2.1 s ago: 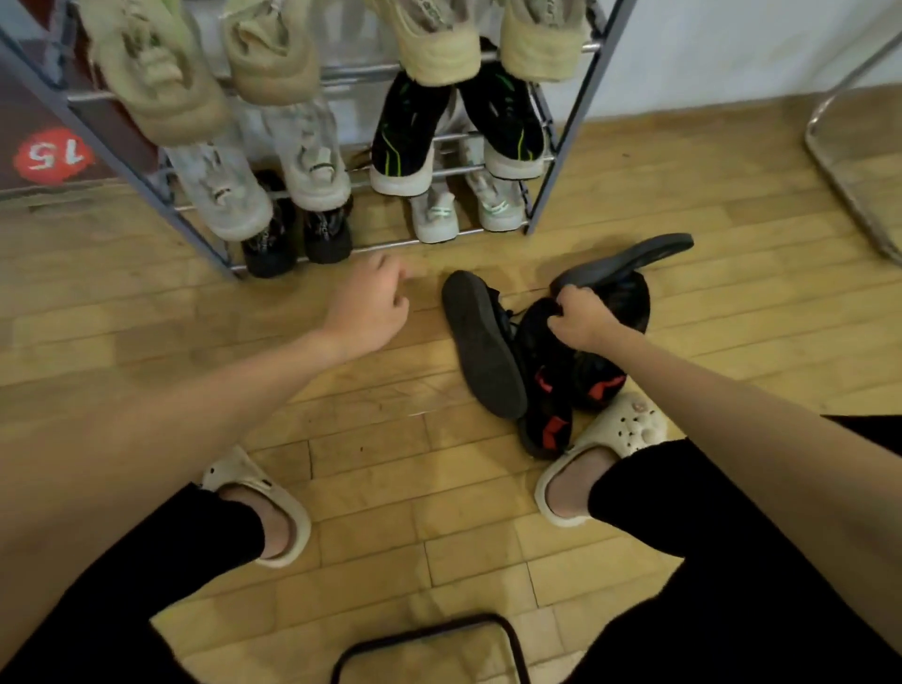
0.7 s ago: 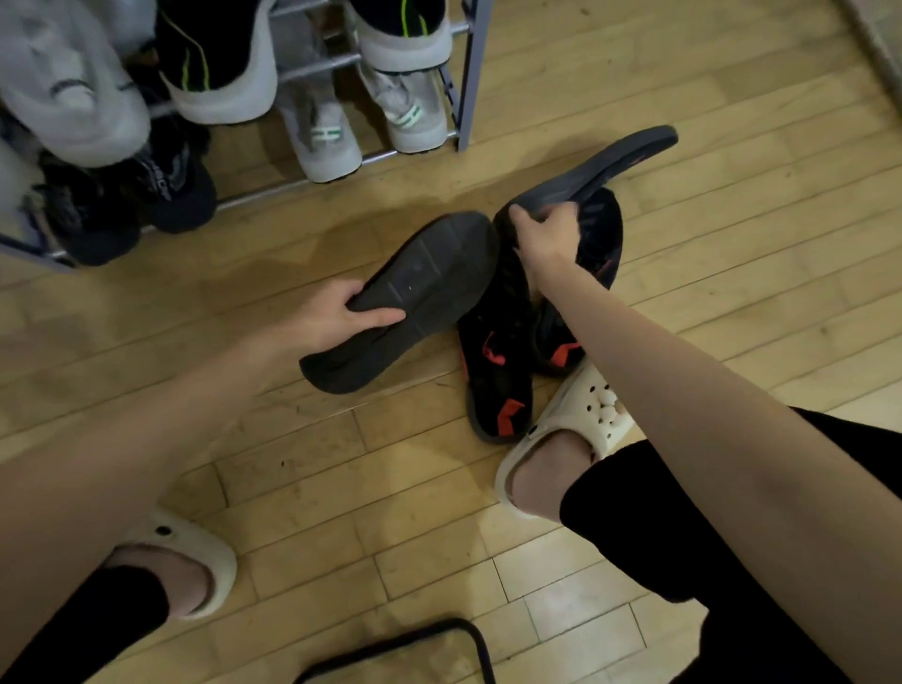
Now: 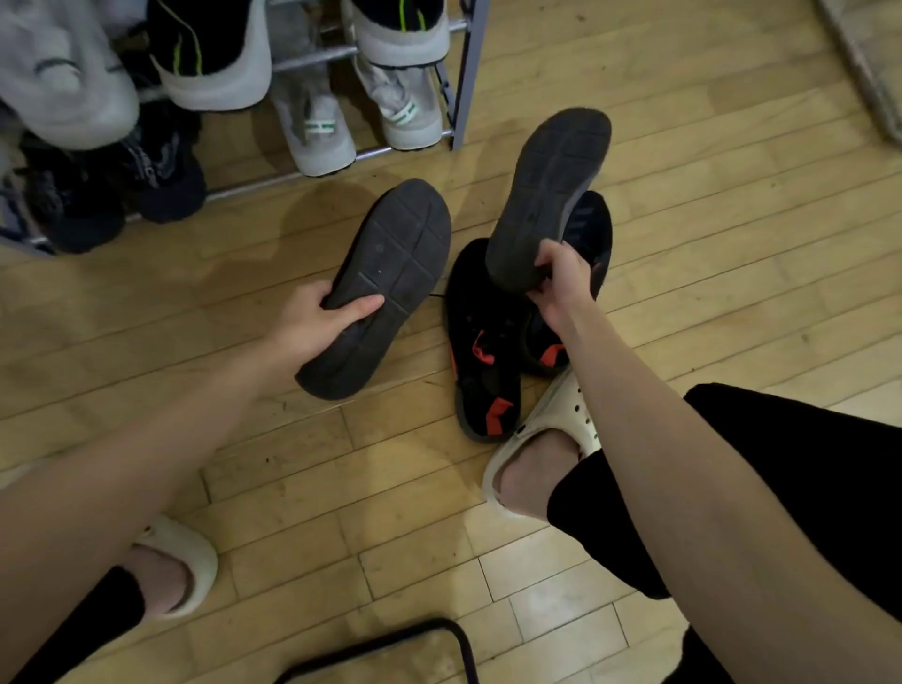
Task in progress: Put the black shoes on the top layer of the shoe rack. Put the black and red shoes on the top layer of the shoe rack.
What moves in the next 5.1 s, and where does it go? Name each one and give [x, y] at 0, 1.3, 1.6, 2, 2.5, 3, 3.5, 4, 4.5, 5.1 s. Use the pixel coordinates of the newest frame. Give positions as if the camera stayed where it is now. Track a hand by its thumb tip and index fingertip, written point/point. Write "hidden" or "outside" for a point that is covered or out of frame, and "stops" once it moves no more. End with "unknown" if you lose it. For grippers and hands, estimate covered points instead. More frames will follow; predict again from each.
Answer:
black lace-up shoe: [381, 286] [217, 348] [137, 413] outside hidden hidden hidden hidden hidden hidden
black lace-up shoe: [550, 197] [395, 292] [422, 287] [446, 115] hidden hidden hidden hidden hidden hidden
left hand: [381, 293]/[365, 290] [203, 355]/[245, 345] [79, 416]/[205, 369] unknown
right hand: [532, 264]/[532, 244] [403, 327]/[385, 313] [393, 270]/[404, 283] [347, 102]/[462, 78] unknown

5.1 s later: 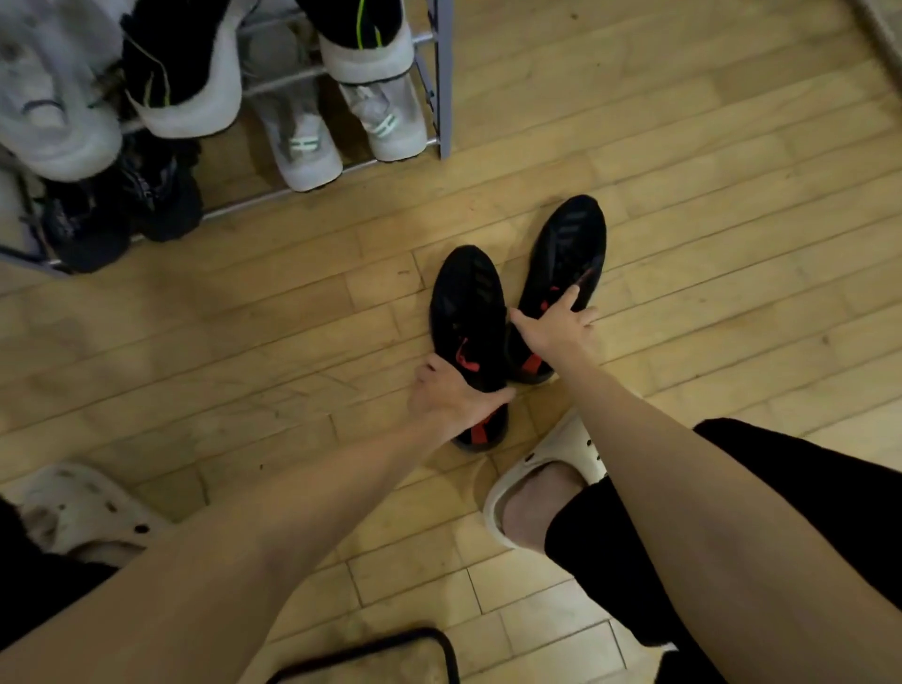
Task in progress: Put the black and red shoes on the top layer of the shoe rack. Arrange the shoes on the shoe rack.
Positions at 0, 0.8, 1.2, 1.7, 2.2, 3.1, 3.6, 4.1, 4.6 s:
black and red shoe: [469, 343] [274, 345] outside hidden hidden hidden hidden hidden hidden
black and red shoe: [558, 282] [484, 298] [165, 163] hidden hidden hidden hidden hidden hidden
left hand: [514, 392]/[430, 360] [279, 395]/[236, 372] unknown
right hand: [508, 308]/[580, 287] [440, 280]/[480, 295] unknown

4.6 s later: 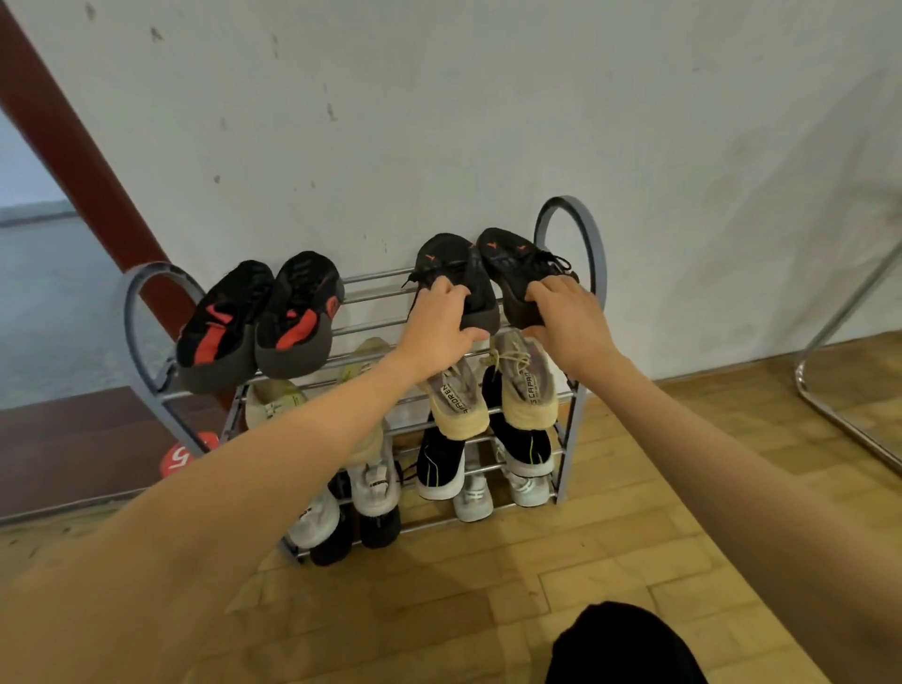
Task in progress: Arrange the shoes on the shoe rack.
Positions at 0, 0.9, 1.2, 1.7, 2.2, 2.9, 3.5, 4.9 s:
cream-soled beige sneaker: [454, 395] [447, 378] [445, 373] [455, 368] [475, 354] [488, 353] stops
cream-soled beige sneaker: [524, 378] [519, 364] [519, 361] stops
tan sneaker with lime accents: [272, 402] [272, 402] [272, 402] [272, 402] [272, 402] [284, 420] [288, 421] [334, 392]
tan sneaker with lime accents: [366, 367] [366, 367] [366, 367] [366, 367] [366, 367] [361, 401] [363, 388] [269, 401]
left hand: [489, 331]/[467, 290] [463, 426]/[441, 378] [481, 429]/[453, 382] [481, 423]/[472, 394] [502, 411]/[495, 383] [305, 466]/[270, 439] [313, 476]/[292, 447] [232, 415]/[250, 418]
right hand: [530, 325]/[530, 297] [505, 408]/[527, 374] [504, 416]/[528, 376] [517, 396]/[534, 358] [533, 419]/[542, 360] [351, 473]/[353, 412] [329, 434]/[355, 397] [308, 449]/[324, 397]

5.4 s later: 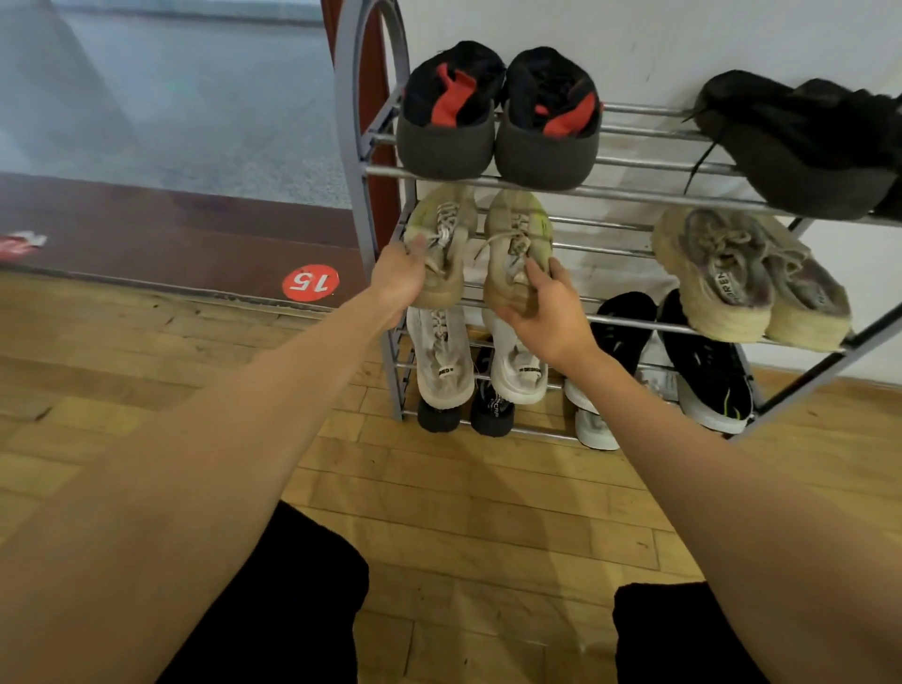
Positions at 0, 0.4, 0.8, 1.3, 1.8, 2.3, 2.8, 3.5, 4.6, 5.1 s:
tan sneaker with lime accents: [516, 250] [505, 243] [501, 243] [502, 264] [502, 264] [502, 264] [502, 264] [502, 264] [502, 264] hidden
tan sneaker with lime accents: [441, 244] [441, 240] [441, 234] [431, 260] [431, 260] [431, 260] [431, 260] [431, 260] [431, 260] hidden
white sneaker with black lettering: [441, 355] [441, 355] [441, 355] [440, 345] [441, 335] [436, 324] [427, 333] stops
white sneaker with black lettering: [519, 362] [519, 362] [519, 362] [513, 346] [505, 339] [489, 329] stops
black sneaker with green stripes: [616, 338] [616, 338] [616, 338] [616, 338] [616, 338] [616, 338] [616, 338] [624, 353] [650, 344] [643, 365]
left hand: [421, 232]/[423, 245] [457, 284]/[434, 245] [450, 285]/[433, 244] [455, 402]/[414, 347] [439, 393]/[434, 355] [429, 373]/[427, 334] [525, 383]/[536, 338] [594, 408]/[606, 385] [657, 410]/[660, 386] [617, 444]/[601, 404]
right hand: [496, 304]/[520, 262] [480, 293]/[504, 261] [500, 327]/[512, 294] [519, 403]/[533, 349] [494, 389]/[520, 357] [468, 378]/[494, 343] [604, 385]/[606, 338] [714, 422]/[721, 378] [714, 435]/[714, 412] [656, 462]/[668, 425]

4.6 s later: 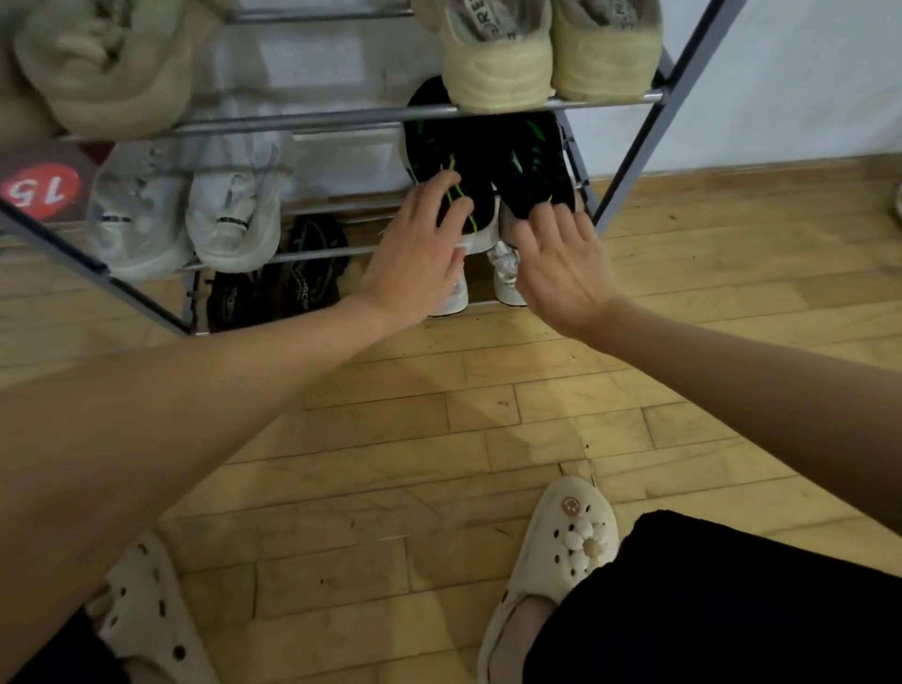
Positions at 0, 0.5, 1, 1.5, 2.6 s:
black sneaker with green stripes: [451, 162] [455, 195] stops
black sneaker with green stripes: [534, 166] [536, 196] [536, 196] [536, 196] hidden
white sneaker with green heel stripes: [451, 292] [443, 277] [469, 275] stops
black sneaker with white lettering: [311, 268] [311, 268] [311, 268] [311, 268] [292, 295]
left hand: [460, 248]/[459, 215] [460, 304]/[437, 262] [482, 300]/[468, 276] [333, 341]/[332, 316] [239, 330]/[223, 300]
right hand: [535, 263]/[532, 234] [506, 313]/[512, 267] [534, 296]/[536, 279] [447, 361]/[440, 328] [270, 331]/[292, 290]

